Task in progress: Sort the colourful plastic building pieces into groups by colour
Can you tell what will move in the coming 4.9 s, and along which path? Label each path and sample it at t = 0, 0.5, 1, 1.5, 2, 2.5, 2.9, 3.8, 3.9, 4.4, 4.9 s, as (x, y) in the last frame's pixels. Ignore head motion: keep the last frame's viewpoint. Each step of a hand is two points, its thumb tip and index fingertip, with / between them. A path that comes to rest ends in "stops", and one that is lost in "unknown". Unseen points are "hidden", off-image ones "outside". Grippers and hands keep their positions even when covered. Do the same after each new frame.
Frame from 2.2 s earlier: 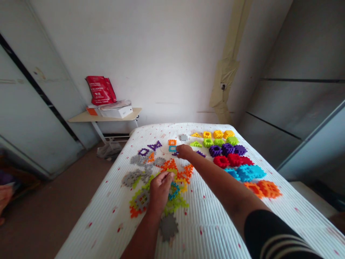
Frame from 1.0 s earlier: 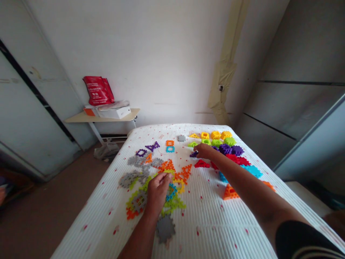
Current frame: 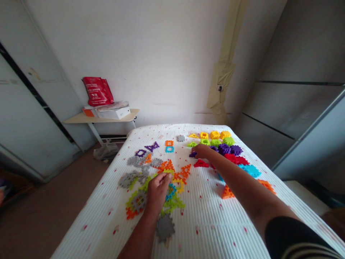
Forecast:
purple triangle piece: (155, 145) (155, 145) (155, 145) (155, 145) (155, 145) (146, 148) (163, 155) (183, 191) (183, 191) (183, 191) (198, 151)
purple triangle piece: (149, 148) (149, 148) (149, 148) (149, 148) (149, 148) (139, 149) (146, 149) (179, 185) stops
purple square frame piece: (140, 153) (140, 153) (140, 153) (140, 153) (139, 153) (138, 153) (146, 153) (166, 178) (168, 182) (166, 179) (166, 179)
left hand: (172, 175)/(172, 181) (172, 175)/(171, 182) (172, 175)/(172, 183) (156, 165)/(157, 169) (139, 152)/(137, 149) (139, 153)/(138, 151) (146, 152)/(146, 152) (161, 179)/(162, 177) (165, 180)/(167, 180) (161, 179)/(163, 177) (160, 178)/(162, 176)

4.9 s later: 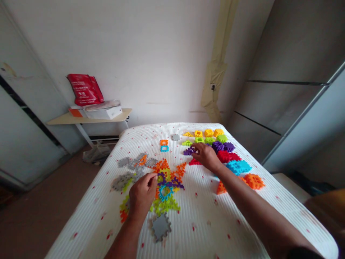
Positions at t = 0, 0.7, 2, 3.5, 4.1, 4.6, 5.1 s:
purple square frame piece: (161, 178) (161, 178) (161, 178) (166, 186) (165, 185) stops
left hand: (155, 178)/(157, 176) (153, 178)/(156, 176) (154, 178)/(156, 177) (166, 186)/(170, 184) (165, 184)/(167, 181) stops
right hand: (194, 154)/(190, 147) (192, 153)/(190, 148) (192, 155)/(187, 150) (181, 187)/(176, 185) (178, 186)/(178, 187) stops

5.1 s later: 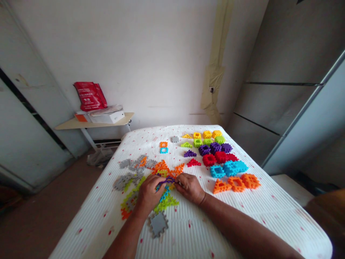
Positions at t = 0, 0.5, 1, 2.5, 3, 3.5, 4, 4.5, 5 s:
purple triangle piece: (170, 180) (170, 179) (171, 177) (177, 180) (188, 151) (187, 153) (187, 153) (187, 153) (190, 153)
purple square frame piece: (161, 184) (161, 183) (164, 182) (157, 176) (157, 176) (157, 176) (157, 177) (158, 178) (154, 175)
left hand: (163, 183)/(166, 181) (162, 181)/(165, 179) (164, 182)/(167, 180) (170, 186)/(174, 185) (165, 182)/(168, 179) (165, 182)/(168, 181) (159, 180)/(163, 178) (155, 185)/(157, 180) (154, 177)/(156, 176)
right hand: (176, 183)/(176, 185) (174, 185)/(174, 186) (178, 181)/(177, 183) (177, 185)/(172, 174) (192, 153)/(189, 148) (191, 153)/(188, 149) (191, 154)/(188, 150) (188, 154)/(186, 148) (179, 187)/(178, 189)

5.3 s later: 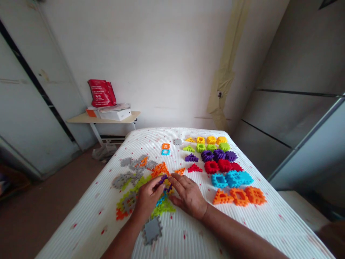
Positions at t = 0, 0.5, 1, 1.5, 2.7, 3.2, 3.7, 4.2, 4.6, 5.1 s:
purple square frame piece: (163, 181) (170, 187) (197, 154) (207, 153) (207, 155) (207, 155) hidden hidden hidden hidden
purple square piece: hidden hidden hidden hidden (165, 186) (209, 149) (206, 154) stops
left hand: (163, 184)/(165, 177) (166, 185)/(164, 170) (165, 184)/(160, 169) (164, 184)/(163, 172) (166, 184)/(164, 192) (166, 184)/(166, 191) stops
right hand: (171, 196)/(169, 178) (169, 196)/(169, 175) (201, 162)/(194, 150) (214, 154)/(205, 147) (167, 197)/(163, 182) (211, 154)/(206, 144) (211, 159)/(205, 149) stops

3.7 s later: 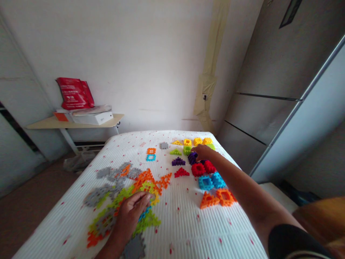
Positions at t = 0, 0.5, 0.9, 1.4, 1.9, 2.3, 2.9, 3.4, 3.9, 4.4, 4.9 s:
grey solid square piece: (135, 246) (135, 246) (135, 246) (135, 246) (135, 246) (133, 251) (132, 226) (132, 232) stops
orange triangle piece: (166, 180) (166, 180) (166, 180) (166, 180) (166, 180) (165, 181) (146, 180) stops
left hand: (150, 195)/(149, 204) (151, 196)/(152, 201) (152, 196)/(152, 200) (151, 196)/(151, 203) (146, 200)/(149, 204) (128, 252)/(129, 218) (126, 240)/(129, 214) (120, 241)/(126, 216) (113, 238)/(121, 217) (120, 224)/(123, 214) (122, 222)/(121, 217)
right hand: (198, 161)/(192, 151) (198, 161)/(191, 153) (197, 162)/(191, 153) (197, 162)/(191, 154) (187, 170)/(181, 162) (164, 198)/(165, 187) (146, 204)/(145, 190) (159, 213)/(158, 214) (169, 225)/(170, 230) (168, 225)/(171, 229) (168, 227)/(170, 227)

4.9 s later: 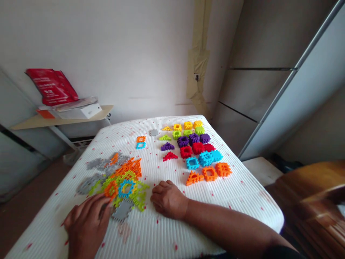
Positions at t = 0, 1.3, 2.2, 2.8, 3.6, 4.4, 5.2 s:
orange square window piece: (112, 190) (152, 187) (224, 167) (224, 168) (224, 169) (221, 170) (221, 170)
left hand: (111, 204)/(111, 200) (146, 195)/(149, 196) (153, 199)/(153, 198) (153, 198)/(153, 199) (151, 196)/(152, 203) (116, 173)/(119, 170) (122, 169)/(122, 170)
right hand: (155, 204)/(158, 203) (153, 196)/(147, 179) (229, 171)/(221, 162) (228, 174)/(218, 162) (228, 173)/(217, 164) (187, 191)/(179, 184) (161, 204)/(165, 206)

